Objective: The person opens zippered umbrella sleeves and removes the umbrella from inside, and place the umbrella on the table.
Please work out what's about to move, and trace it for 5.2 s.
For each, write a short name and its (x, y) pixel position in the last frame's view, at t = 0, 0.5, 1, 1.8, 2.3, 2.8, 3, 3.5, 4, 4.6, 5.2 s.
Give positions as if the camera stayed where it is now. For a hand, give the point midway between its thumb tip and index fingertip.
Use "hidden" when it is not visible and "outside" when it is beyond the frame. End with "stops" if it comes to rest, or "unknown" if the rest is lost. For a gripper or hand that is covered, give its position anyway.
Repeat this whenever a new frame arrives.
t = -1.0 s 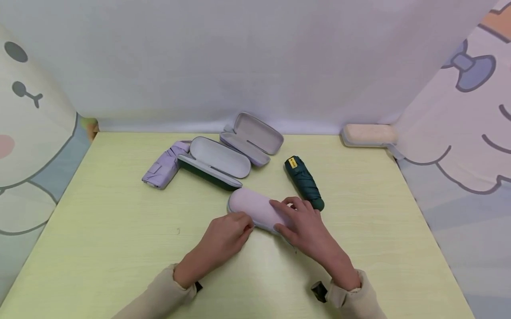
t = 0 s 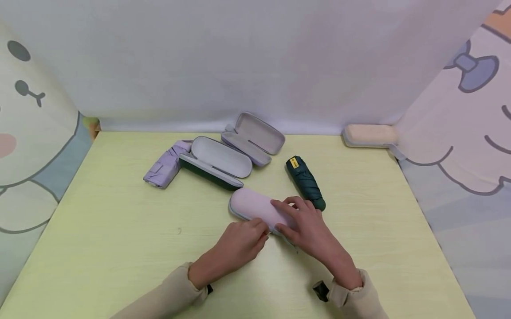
lilac oval zippered umbrella case: (261, 213) (261, 212) (261, 213) (260, 214) (261, 215) (265, 225) (266, 231) (269, 236) stops
left hand: (266, 239) (259, 231) (245, 216) (243, 216) (242, 215) (240, 216) (241, 218) (241, 218) (255, 219) (268, 220) (269, 215)
right hand: (275, 217) (274, 218) (277, 216) (283, 215) (285, 219) (293, 244) (294, 255) (294, 270) (287, 265) (285, 246) (312, 208)

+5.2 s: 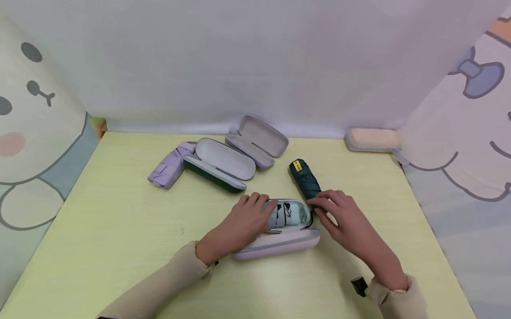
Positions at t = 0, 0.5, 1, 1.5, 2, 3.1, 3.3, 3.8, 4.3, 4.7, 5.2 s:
light blue folded umbrella: (273, 215) (274, 215) (275, 218) (275, 221) (270, 219) (179, 209) (172, 211) (155, 206) stops
beige zippered umbrella case: (374, 140) (374, 140) (374, 140) (374, 140) (374, 140) (370, 139) (369, 139) (368, 140) (365, 143) (364, 145) (363, 150)
left hand: (272, 217) (274, 215) (271, 219) (274, 223) (269, 220) (179, 212) (171, 214) (155, 209) (155, 207) (173, 195) (236, 214)
right hand: (315, 211) (340, 188) (360, 172) (368, 159) (378, 147) (378, 138) (377, 138) (375, 141) (372, 145) (371, 148) (369, 151)

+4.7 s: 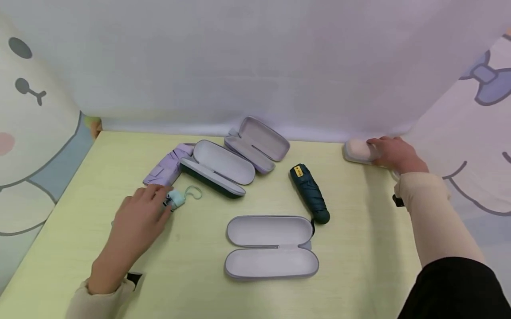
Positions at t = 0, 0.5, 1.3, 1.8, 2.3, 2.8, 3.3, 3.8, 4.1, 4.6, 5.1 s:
lilac oval zippered umbrella case: (271, 247) (271, 247) (271, 248) (260, 241) (265, 225) (272, 211) (281, 201) (287, 188) stops
beige zippered umbrella case: (370, 152) (368, 157) (365, 172) (366, 184) (368, 199) (366, 227) (350, 246) (326, 260) (311, 265) (287, 263) (270, 256)
left hand: (167, 201) (234, 222) (238, 226) (223, 229) (227, 227) (243, 220) (255, 211) (266, 199) (263, 202) (271, 250) (260, 255)
right hand: (376, 153) (374, 157) (369, 173) (373, 186) (377, 202) (372, 233) (354, 253) (329, 266) (315, 270) (290, 267) (278, 259)

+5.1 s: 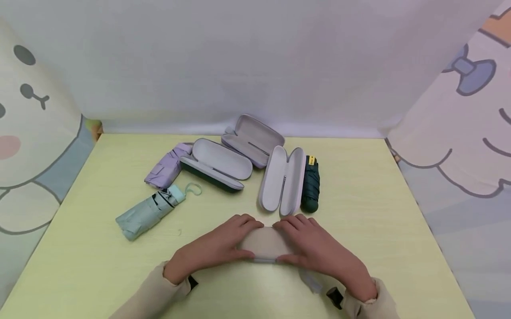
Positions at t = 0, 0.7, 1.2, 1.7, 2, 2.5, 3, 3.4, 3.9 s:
left hand: (258, 245) (248, 244) (250, 248) (247, 244) (244, 242) (247, 245) (256, 249) (255, 250) (253, 252)
right hand: (276, 247) (288, 244) (298, 251) (297, 255) (296, 259) (294, 271) (296, 271) (300, 269) (303, 261)

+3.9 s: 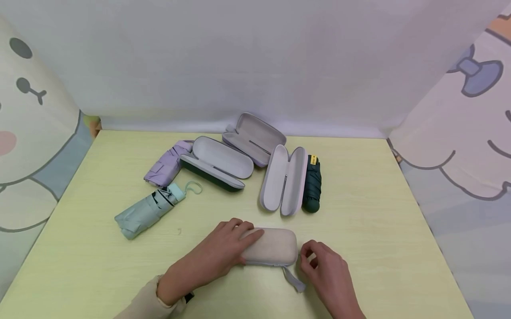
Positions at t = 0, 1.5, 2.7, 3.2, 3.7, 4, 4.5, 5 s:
beige zippered umbrella case: (263, 246) (263, 251) (253, 247) (242, 241) stops
left hand: (254, 252) (253, 255) (236, 231) (232, 224) (241, 253) (240, 262) (235, 260) (235, 260)
right hand: (304, 262) (298, 243) (281, 252) (262, 272) (249, 279) (245, 280) (244, 281) (252, 273)

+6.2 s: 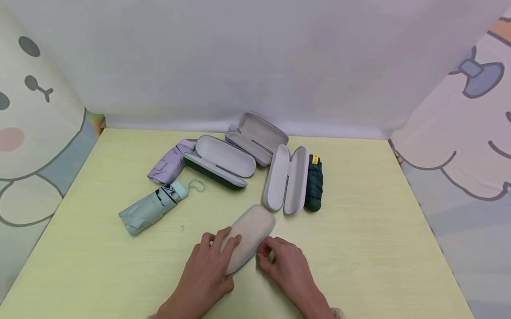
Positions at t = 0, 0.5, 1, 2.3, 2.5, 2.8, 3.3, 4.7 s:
beige zippered umbrella case: (247, 238) (248, 240) (249, 241) (248, 242) (248, 242) (248, 244) (249, 245) (250, 249)
left hand: (232, 260) (229, 259) (227, 258) (225, 255) stops
right hand: (263, 260) (272, 257) (280, 253) (288, 239) (288, 238) (287, 238) (287, 237) (279, 236)

